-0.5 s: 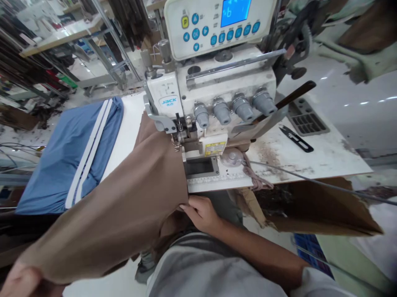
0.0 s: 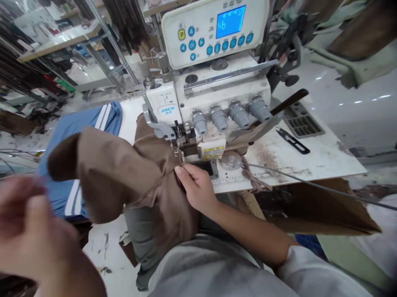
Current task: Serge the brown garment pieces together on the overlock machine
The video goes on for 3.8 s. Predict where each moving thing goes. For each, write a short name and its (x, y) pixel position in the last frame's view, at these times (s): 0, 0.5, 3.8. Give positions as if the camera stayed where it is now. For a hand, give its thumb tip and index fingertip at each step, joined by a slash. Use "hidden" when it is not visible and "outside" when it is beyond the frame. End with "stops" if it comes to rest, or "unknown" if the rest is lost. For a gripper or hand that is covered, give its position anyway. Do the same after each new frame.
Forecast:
brown garment: (146, 173) (128, 175) (149, 163)
right hand: (177, 169)/(188, 185) (176, 204)/(187, 217) (172, 197)/(184, 210)

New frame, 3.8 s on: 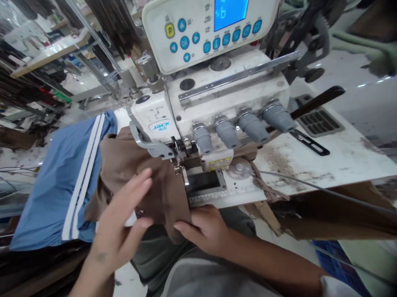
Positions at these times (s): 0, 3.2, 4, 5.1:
brown garment: (146, 181) (67, 283) (97, 254) (111, 237)
right hand: (176, 224)/(191, 235) (137, 276)/(138, 259) (146, 217)/(159, 228) (209, 253)/(216, 251)

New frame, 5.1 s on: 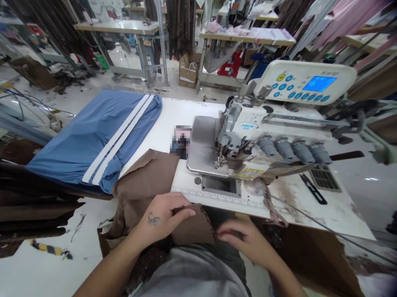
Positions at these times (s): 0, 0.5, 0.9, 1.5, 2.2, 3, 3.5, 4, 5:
brown garment: (152, 188) (141, 189) (143, 185) (138, 189) (141, 190) (144, 188) (143, 186) (144, 192) (184, 191)
black thread snips: (314, 189) (312, 189) (268, 196) (192, 206) hidden hidden hidden (321, 198) (321, 198)
left hand: (193, 208)/(190, 214) (188, 199)/(188, 205) (178, 187)/(180, 189) (181, 204)/(181, 209) (182, 203)/(182, 208) (185, 204)/(187, 211) (181, 202)/(185, 208) (198, 217)/(201, 225) (200, 169)/(208, 168)
right hand: (220, 236)/(220, 239) (303, 184)/(302, 184) (309, 244)/(297, 250) (179, 210)/(187, 213) (183, 202)/(191, 212) (195, 204)/(199, 220) (305, 233)/(302, 241) (273, 231)/(274, 228) (212, 199)/(214, 188)

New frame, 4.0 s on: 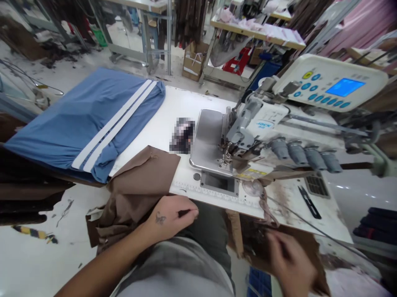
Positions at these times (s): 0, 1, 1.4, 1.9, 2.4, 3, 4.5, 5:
brown garment: (141, 186) (188, 188) (202, 182) (205, 179) (205, 170) (191, 178) (186, 185) (183, 178)
left hand: (197, 214)/(200, 222) (205, 166)/(214, 166) (216, 159)/(220, 160) (217, 150)/(212, 150) (206, 128)/(205, 128) (162, 205)/(160, 193) unknown
right hand: (267, 230)/(267, 227) (213, 196)/(216, 186) (211, 188)/(212, 201) (215, 187)/(218, 206) (214, 190)/(219, 207) (216, 197)/(219, 213) (212, 196)/(217, 211) (210, 200)/(219, 216)

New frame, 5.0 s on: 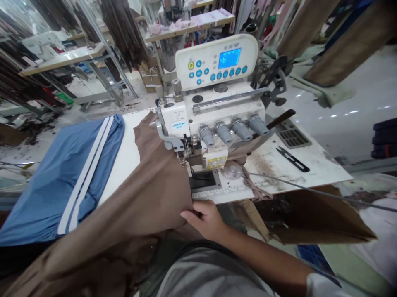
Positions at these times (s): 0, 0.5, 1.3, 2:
brown garment: (149, 202) (138, 183) (136, 189) (133, 187)
right hand: (181, 212)/(200, 222) (186, 210)/(202, 216) (186, 199)/(201, 213) (186, 205)/(200, 219)

